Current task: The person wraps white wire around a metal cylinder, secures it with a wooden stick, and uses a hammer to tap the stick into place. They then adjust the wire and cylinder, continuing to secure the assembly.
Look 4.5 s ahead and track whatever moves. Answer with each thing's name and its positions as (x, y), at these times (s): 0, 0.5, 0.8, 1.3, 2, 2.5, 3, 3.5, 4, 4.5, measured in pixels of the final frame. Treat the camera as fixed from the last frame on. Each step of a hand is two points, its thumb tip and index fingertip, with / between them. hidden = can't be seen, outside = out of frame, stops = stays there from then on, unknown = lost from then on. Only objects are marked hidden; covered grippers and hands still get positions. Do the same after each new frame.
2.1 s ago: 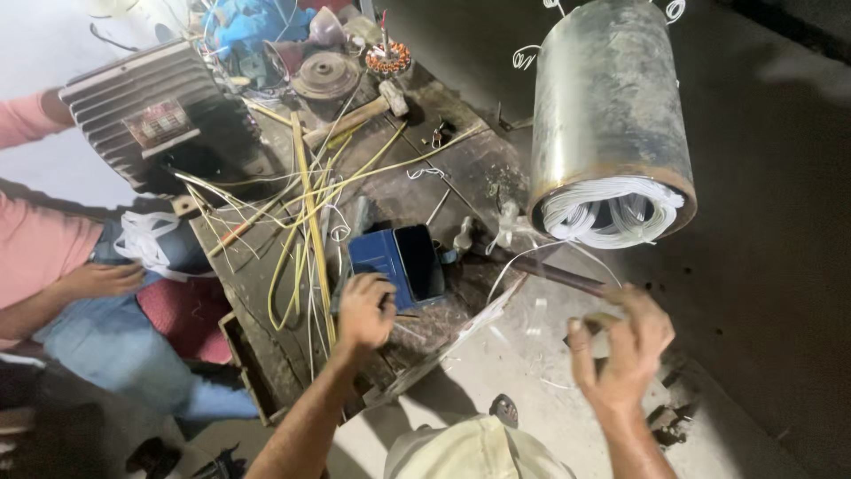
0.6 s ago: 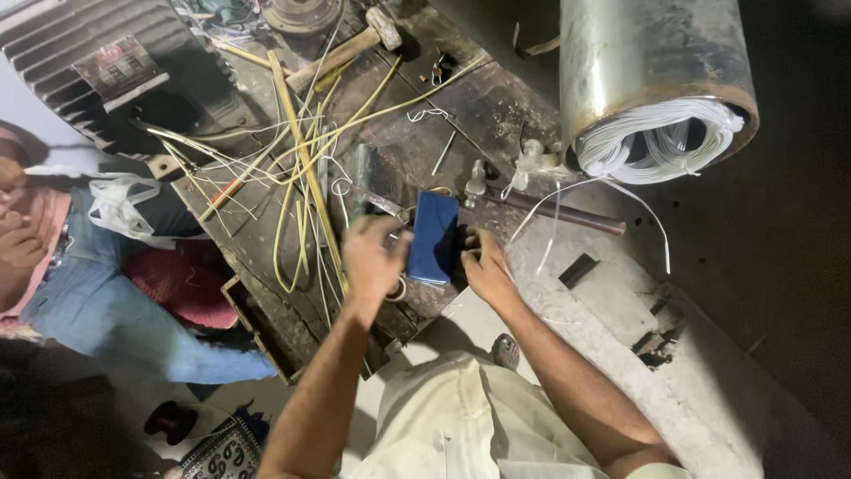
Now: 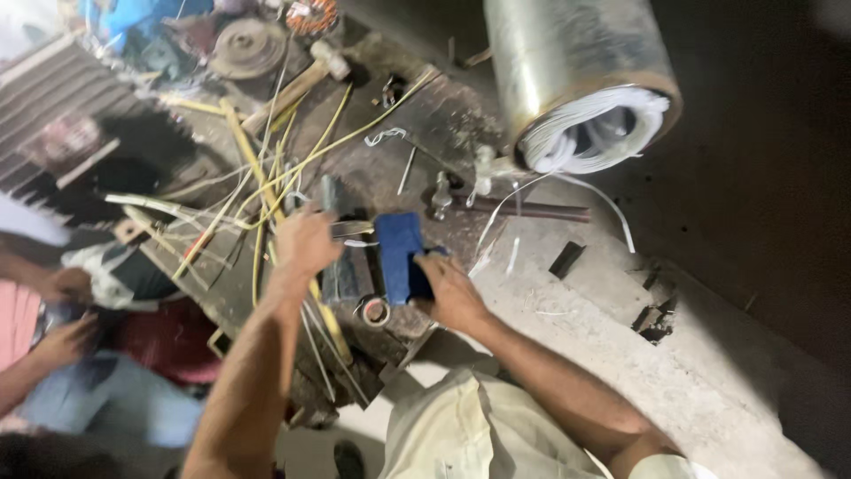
brass-handled scissors: (343, 230) (392, 238) (519, 250) (649, 241) (714, 214) (670, 195) (643, 211) (578, 277) (443, 200) (412, 197)
short white tape strip: (565, 178) (565, 178) (565, 178) (530, 190) (532, 190) (532, 209) (539, 232) (387, 261) (472, 307) hidden
left hand: (331, 240)/(330, 225) (356, 266)/(361, 241) (491, 261)/(496, 236) (613, 221)/(588, 179) (600, 195)/(598, 201) (579, 233)/(579, 231) (546, 235)/(543, 227) (408, 259)/(412, 256) (504, 317)/(499, 330) (432, 265)/(463, 270)
right hand: (413, 302)/(417, 253) (483, 296)/(459, 269) (606, 293)/(587, 262) (714, 261)/(716, 242) (758, 254)/(741, 215) (712, 237)/(704, 215) (687, 251)/(704, 235) (603, 318)/(613, 303) (446, 232)/(468, 224) (500, 313)/(464, 297)

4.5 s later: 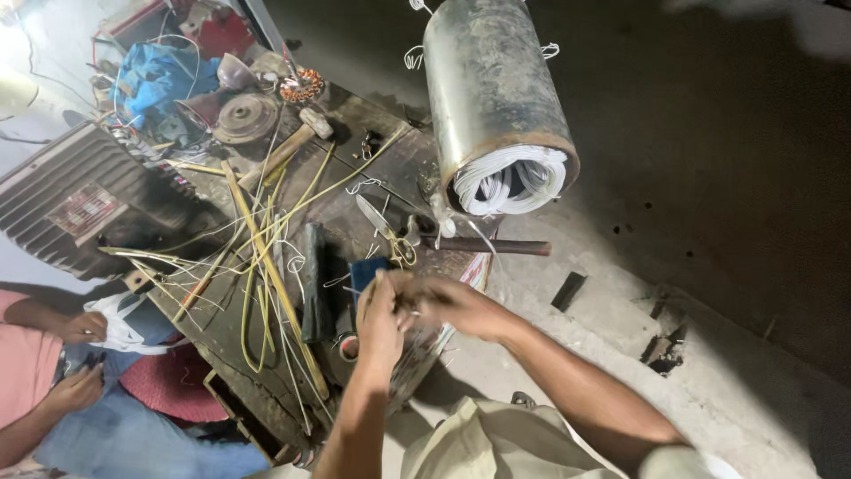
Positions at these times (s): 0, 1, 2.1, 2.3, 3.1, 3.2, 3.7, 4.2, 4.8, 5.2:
left hand: (382, 277)/(408, 280) (524, 151)/(539, 114) (475, 190)/(458, 135) (474, 172)/(466, 122) (436, 268)/(423, 257) (438, 284)/(432, 275) (454, 271)/(454, 259) (422, 276)/(414, 261) (450, 269)/(456, 253) (492, 300)/(485, 294)
right hand: (428, 310)/(406, 300) (557, 160)/(579, 102) (547, 188)/(573, 129) (551, 172)/(566, 113) (584, 254)/(583, 253) (548, 296)/(544, 291) (510, 302)/(514, 279) (511, 265)/(514, 242) (500, 290)/(504, 288) (545, 238)/(534, 247)

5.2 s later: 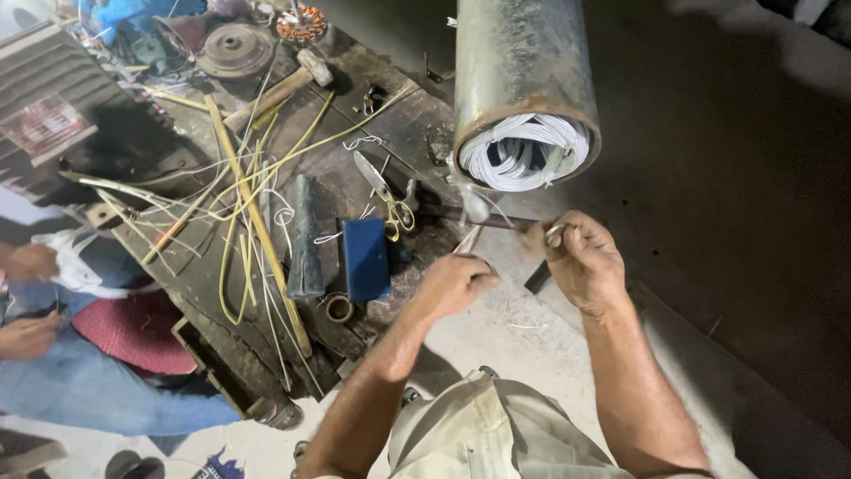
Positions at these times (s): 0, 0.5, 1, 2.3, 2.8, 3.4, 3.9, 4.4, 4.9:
left hand: (496, 283)/(489, 276) (335, 226)/(334, 211) (312, 223)/(311, 226) (487, 208)/(491, 201) (478, 233)/(478, 232) (472, 200)/(476, 207) (470, 252)/(456, 228) (482, 267)/(483, 278) (475, 214)/(468, 206)
right hand: (572, 227)/(558, 235) (525, 260)/(513, 265) (526, 256)/(533, 255) (545, 217)/(539, 208) (530, 160)/(521, 151) (502, 161)/(504, 148) (517, 250)/(518, 238) (491, 325)/(486, 326) (476, 355)/(469, 345)

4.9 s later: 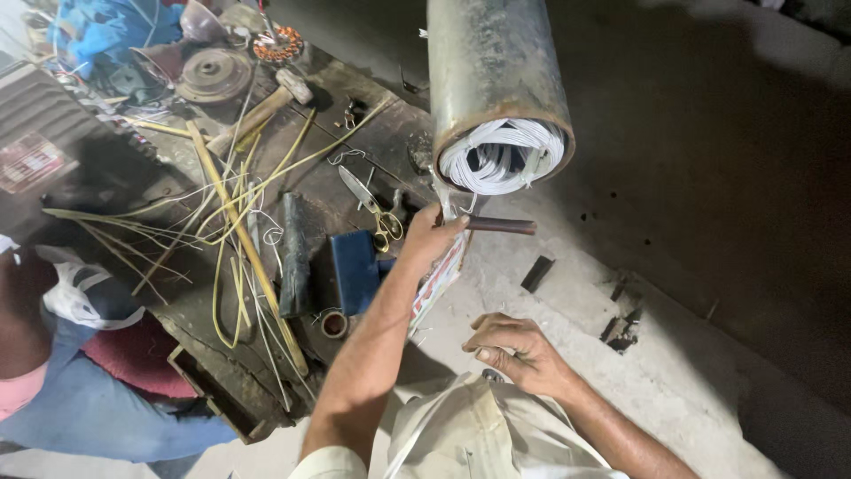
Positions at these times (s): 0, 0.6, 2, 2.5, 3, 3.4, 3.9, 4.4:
bundle of white binding tape: (445, 206) (414, 186) (347, 215) (332, 203) (309, 215) stops
left hand: (464, 220)/(457, 213) (421, 203)/(417, 205) (318, 213)/(322, 227) (355, 183)/(345, 178) (502, 269)/(508, 272) (493, 275)/(498, 301) (518, 272)/(510, 244) (552, 246)/(536, 225)
right hand: (475, 355)/(468, 347) (445, 333)/(439, 325) unknown

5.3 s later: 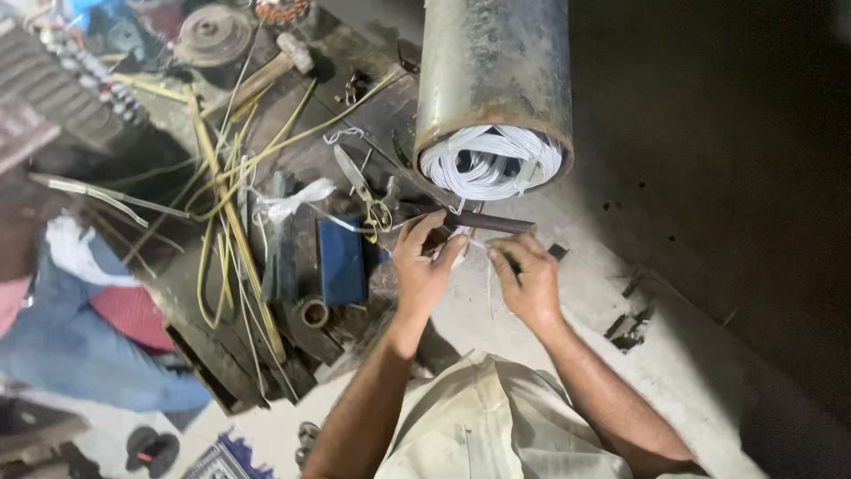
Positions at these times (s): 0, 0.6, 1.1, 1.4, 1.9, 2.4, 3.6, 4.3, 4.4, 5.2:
left hand: (461, 239)/(446, 216) (450, 205)/(456, 203) (452, 204)/(452, 200) (452, 205)/(454, 201) (448, 203)/(453, 208) (448, 207)/(450, 200) (468, 230)/(474, 191) (472, 222)/(482, 204) (461, 228)/(467, 213) (444, 236)/(452, 219)
right hand: (492, 254)/(492, 245) (500, 236)/(501, 228) (494, 223)/(491, 216) (467, 228)/(462, 212) (480, 182)/(478, 173) (484, 181)/(485, 165) (538, 237)/(543, 240) (330, 206)/(328, 200) (309, 212)/(305, 192) (459, 220)/(451, 201)

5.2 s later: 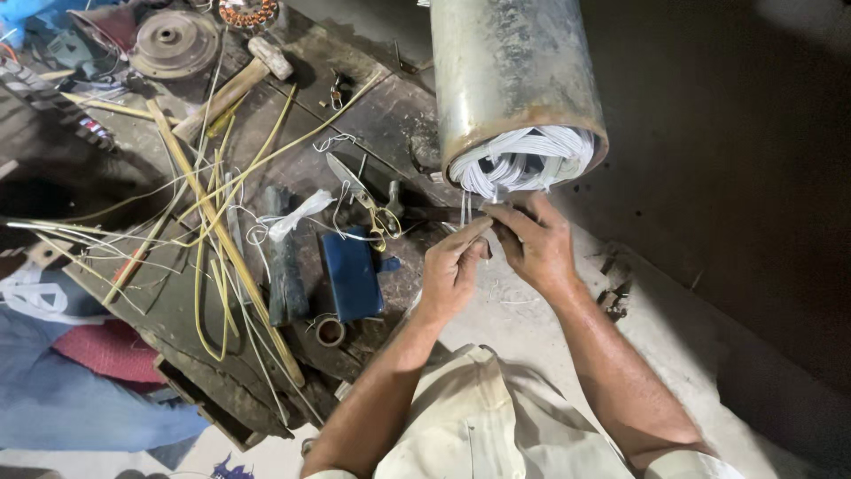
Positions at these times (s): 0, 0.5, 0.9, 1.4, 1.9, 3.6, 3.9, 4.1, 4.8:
left hand: (480, 241)/(486, 223) (455, 239)/(460, 231) (450, 237)/(451, 225) (438, 201)/(434, 193) (460, 237)/(457, 225) unknown
right hand: (496, 223)/(490, 205) (513, 253)/(513, 241) (513, 251)/(489, 233) (508, 234)/(486, 216) (486, 233)/(478, 215) (492, 198)/(487, 197) (465, 203)/(462, 198) (463, 212)/(467, 204) (462, 196)/(456, 206)

